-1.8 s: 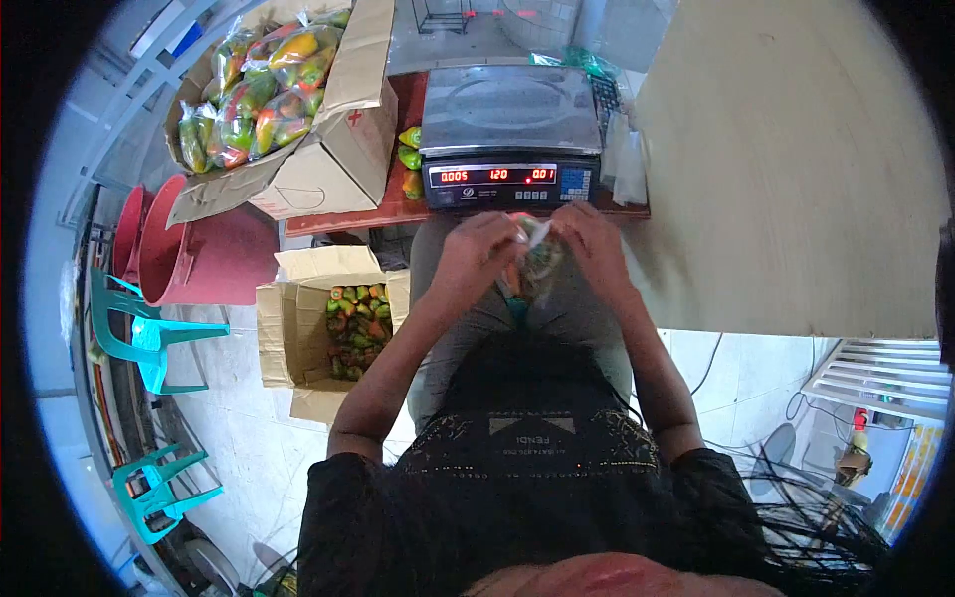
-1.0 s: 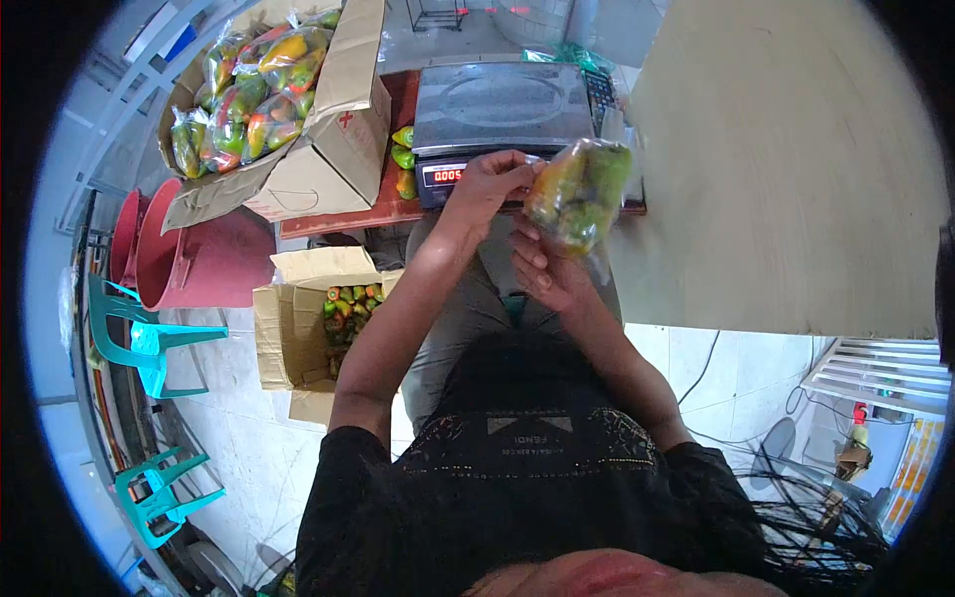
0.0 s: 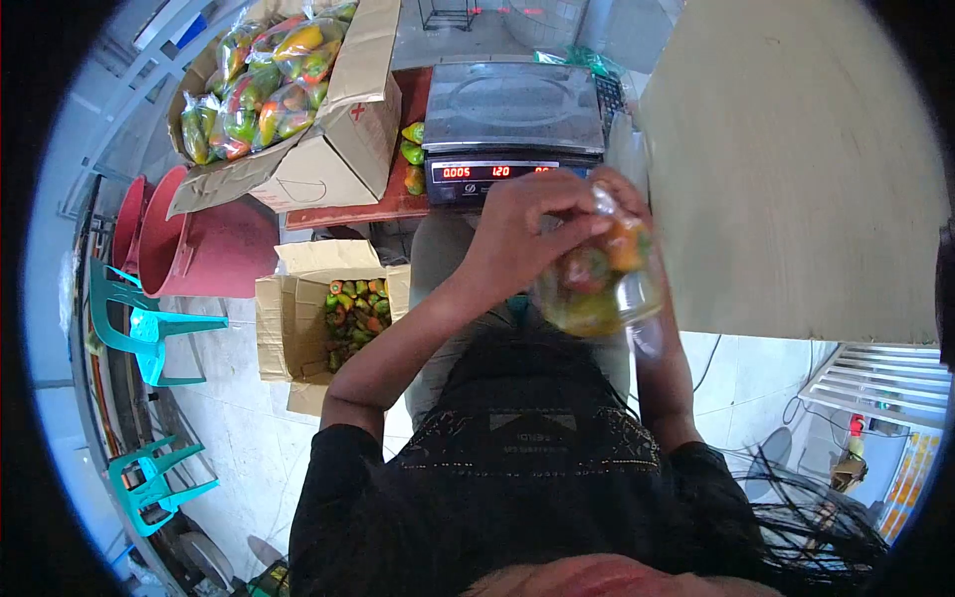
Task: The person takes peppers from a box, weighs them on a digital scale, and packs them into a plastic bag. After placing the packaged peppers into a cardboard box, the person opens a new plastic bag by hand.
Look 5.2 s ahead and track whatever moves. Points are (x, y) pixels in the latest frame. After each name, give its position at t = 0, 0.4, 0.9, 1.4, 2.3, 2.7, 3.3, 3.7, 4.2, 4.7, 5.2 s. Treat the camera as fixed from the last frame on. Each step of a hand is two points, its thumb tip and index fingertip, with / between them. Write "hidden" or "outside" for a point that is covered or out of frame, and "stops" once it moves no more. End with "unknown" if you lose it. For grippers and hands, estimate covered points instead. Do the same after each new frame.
clear plastic bag filled with peppers: (597, 273) (606, 229) (574, 272) (595, 215) (591, 275) (601, 279) (593, 285) (595, 266) (592, 275) (599, 273) (602, 268)
left hand: (596, 223)/(604, 201) (567, 207)/(561, 199) (565, 242)/(570, 227) (557, 214)/(560, 202) (587, 253)/(595, 239) (598, 264)/(604, 236) (593, 281)/(596, 240) (575, 277)/(587, 250) (603, 247)/(598, 236) (600, 244)/(596, 233) (607, 251)/(601, 242)
right hand: (612, 208)/(585, 203) (576, 243)/(563, 250) (600, 224)/(593, 219) (557, 233)/(543, 241) (605, 252)/(608, 246) (620, 233)/(619, 243) (601, 247)/(609, 242) (613, 249)/(620, 244) (612, 244)/(616, 238) (616, 249)/(613, 243) (620, 243)/(616, 237)

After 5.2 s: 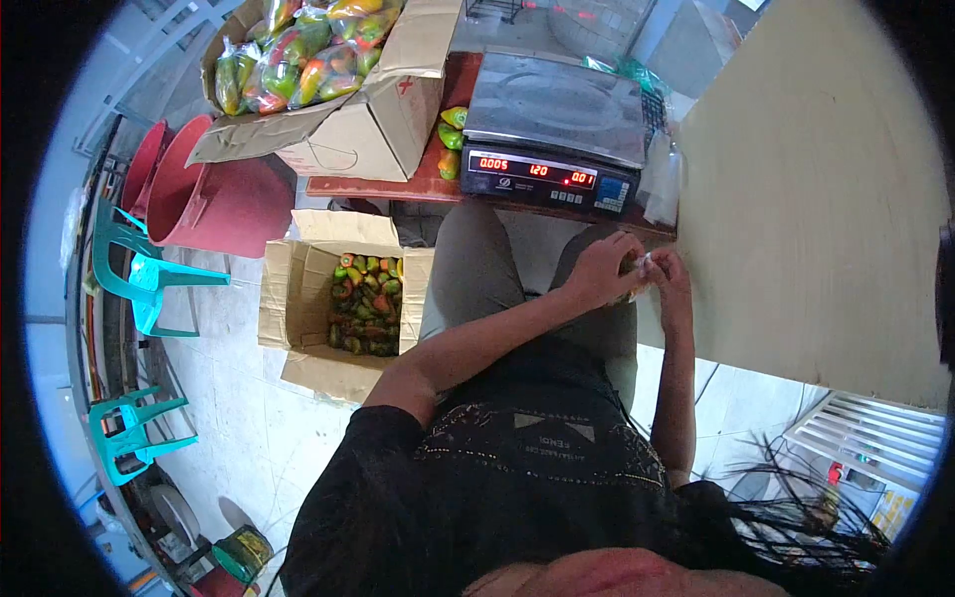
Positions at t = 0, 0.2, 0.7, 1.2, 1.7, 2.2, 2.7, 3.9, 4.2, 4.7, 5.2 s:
clear plastic bag filled with peppers: (630, 284) (631, 285) (638, 292) (640, 295) (613, 328) (603, 331) (586, 316) (615, 284) (609, 289) (601, 279) (588, 276)
left hand: (637, 268)/(633, 258) (639, 267)/(636, 259) (644, 281)/(649, 263) (650, 286)/(652, 270) (641, 290)/(644, 288) (625, 301)/(622, 294) (619, 294)/(613, 283) (611, 272)/(621, 262) (607, 275)/(617, 261) (599, 235)/(606, 240) (581, 211)/(590, 227)
right hand: (650, 262)/(647, 255) (650, 262)/(646, 258) (649, 274)/(650, 278) (659, 271)/(661, 284) (659, 276)/(663, 282) (646, 283)/(648, 296) (628, 281)/(629, 289) (644, 248)/(641, 274) (637, 254)/(635, 278) (647, 235)/(650, 221) (632, 260)/(608, 243)

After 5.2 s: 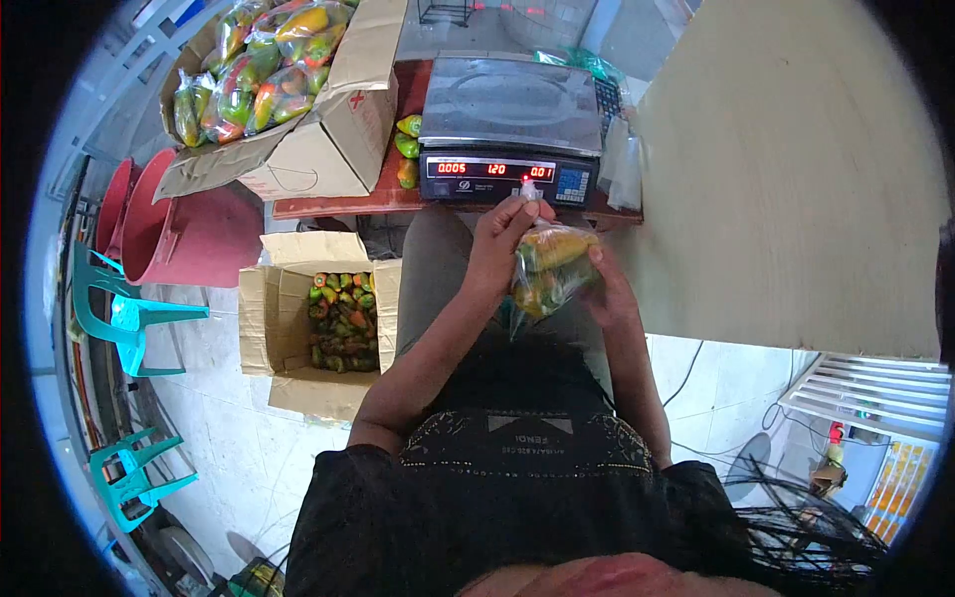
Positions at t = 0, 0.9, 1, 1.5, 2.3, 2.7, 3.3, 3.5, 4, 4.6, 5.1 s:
clear plastic bag filled with peppers: (552, 269) (504, 240) (491, 243) (457, 274) (473, 76) outside outside outside stops
left hand: (536, 205)/(548, 219) (501, 260)/(493, 224) (481, 256)/(489, 229) (442, 288)/(448, 252) (485, 268)/(487, 253) (485, 270)/(485, 257) (483, 264)/(484, 256) (486, 265)/(487, 256) (488, 266)/(489, 256) (492, 268)/(494, 261) (494, 268)/(496, 262)
right hand: (595, 247)/(570, 233) (548, 239)/(535, 220) (530, 250)/(528, 229) (494, 270)/(486, 243) (496, 61)/(500, 54) outside outside outside outside (616, 102)/(616, 117) (612, 178)/(625, 166)

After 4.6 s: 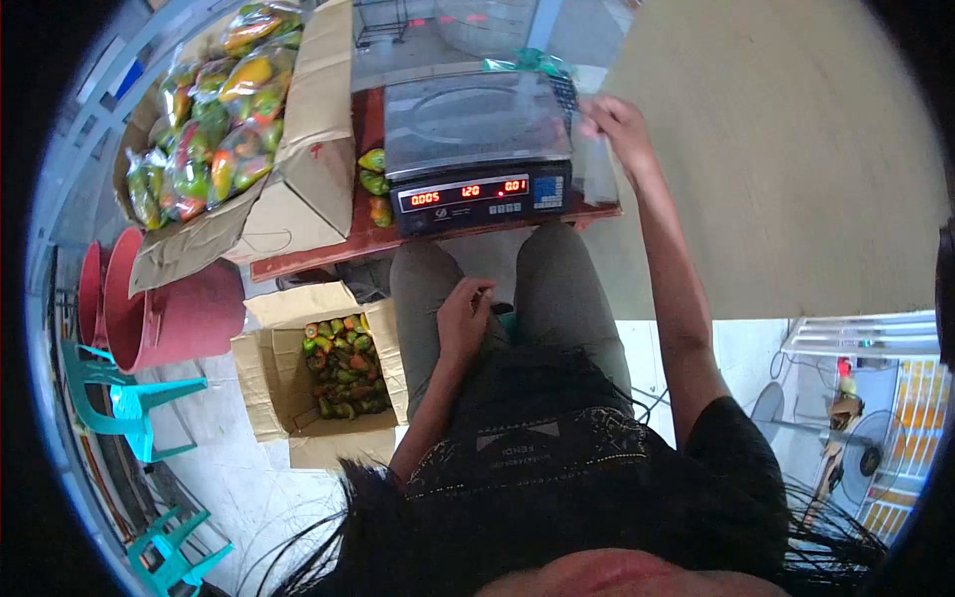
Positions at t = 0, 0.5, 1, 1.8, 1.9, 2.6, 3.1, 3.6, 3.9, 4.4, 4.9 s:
empty clear plastic bag: hidden hidden hidden hidden hidden hidden (591, 147) (583, 159) (600, 139) (636, 87) (561, 281)
left hand: (488, 295)/(489, 287) (491, 294)/(491, 288) (491, 294)/(491, 288) (496, 292)/(496, 289) (497, 292)/(496, 289) (495, 292)/(497, 286) (493, 293)/(495, 290) (495, 292)/(496, 285) (494, 294)/(493, 288) (488, 291)/(489, 284) (496, 211)/(555, 215)
right hand: (585, 106)/(586, 121) (585, 176)/(595, 161) (590, 181)/(597, 171) (596, 153)/(600, 141) (580, 141)/(586, 134) (568, 144)/(573, 146) (587, 113)/(584, 113) (570, 128)/(571, 127) (599, 85)/(605, 92) (642, 33)/(646, 39) (499, 381)/(501, 366)

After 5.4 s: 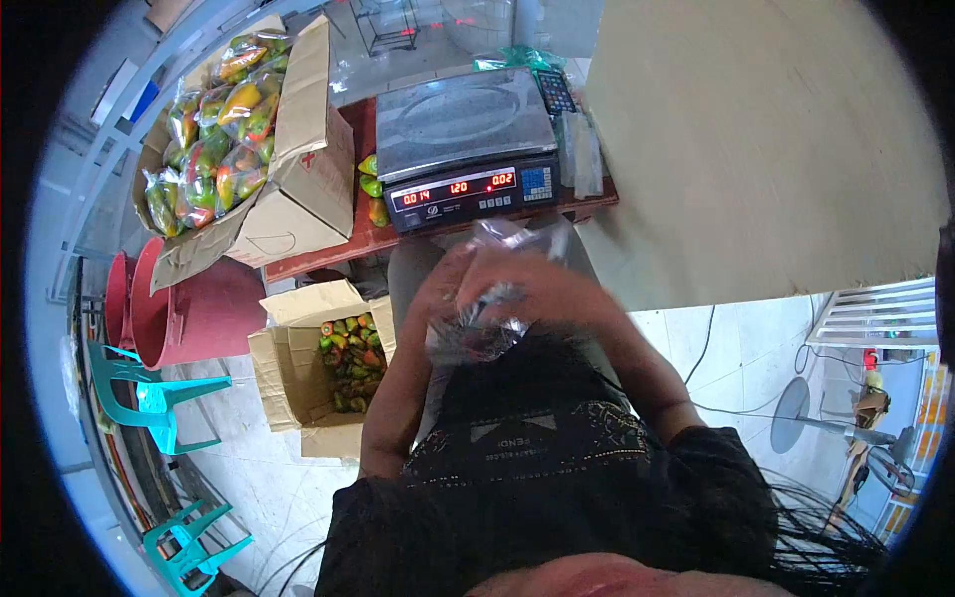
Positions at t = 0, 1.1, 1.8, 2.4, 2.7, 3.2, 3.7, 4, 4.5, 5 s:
empty clear plastic bag: (492, 291) (480, 251) (500, 254) (491, 246) (484, 243) (479, 242) (483, 243) (491, 241) (488, 236) (501, 250)
left hand: (467, 272)/(482, 253) (450, 247)/(460, 227) (488, 215)/(492, 224) (495, 239)/(489, 229) (510, 241)/(505, 235) (496, 240)/(492, 238) (503, 236)/(501, 235) (506, 241)/(501, 239) (504, 228)/(507, 231) (477, 276)/(473, 280)
right hand: (486, 315)/(473, 299) (530, 220)/(532, 226) (510, 232)/(523, 241) (507, 234)/(528, 233) (506, 244)/(519, 235) (509, 237)/(517, 241) (519, 223)/(518, 235) (514, 227)/(511, 230) (506, 240)/(520, 238) (544, 206)/(538, 215)

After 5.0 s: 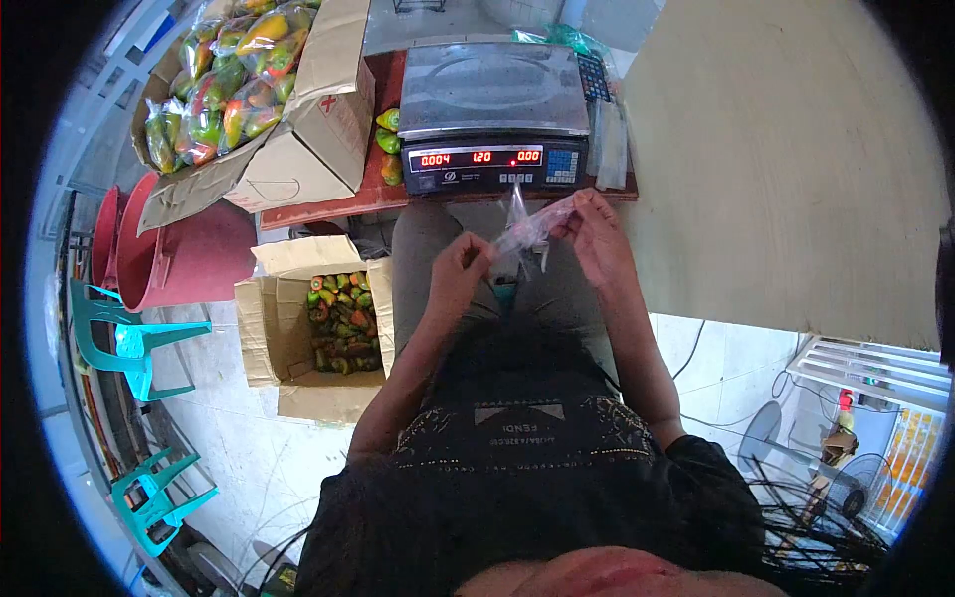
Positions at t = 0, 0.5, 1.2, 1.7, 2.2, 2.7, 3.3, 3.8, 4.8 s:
empty clear plastic bag: (527, 231) (536, 264) (504, 232) (502, 218) (489, 233) (504, 207) (488, 212) (504, 221) (514, 206)
left hand: (495, 254)/(490, 257) (518, 253)/(511, 242) (491, 256)/(489, 256) (468, 231)/(477, 232) (462, 232)/(465, 217) (483, 241)/(480, 225) (452, 209)/(453, 189) (464, 235)/(474, 218) (484, 224)/(471, 210)
right hand: (581, 194)/(573, 202) (540, 221)/(546, 232) (546, 212)/(546, 208) (539, 230)/(543, 213) (510, 276)/(507, 264) (543, 226)/(538, 225) (513, 255)/(518, 247) (548, 225)/(539, 208) (557, 197)/(562, 182)

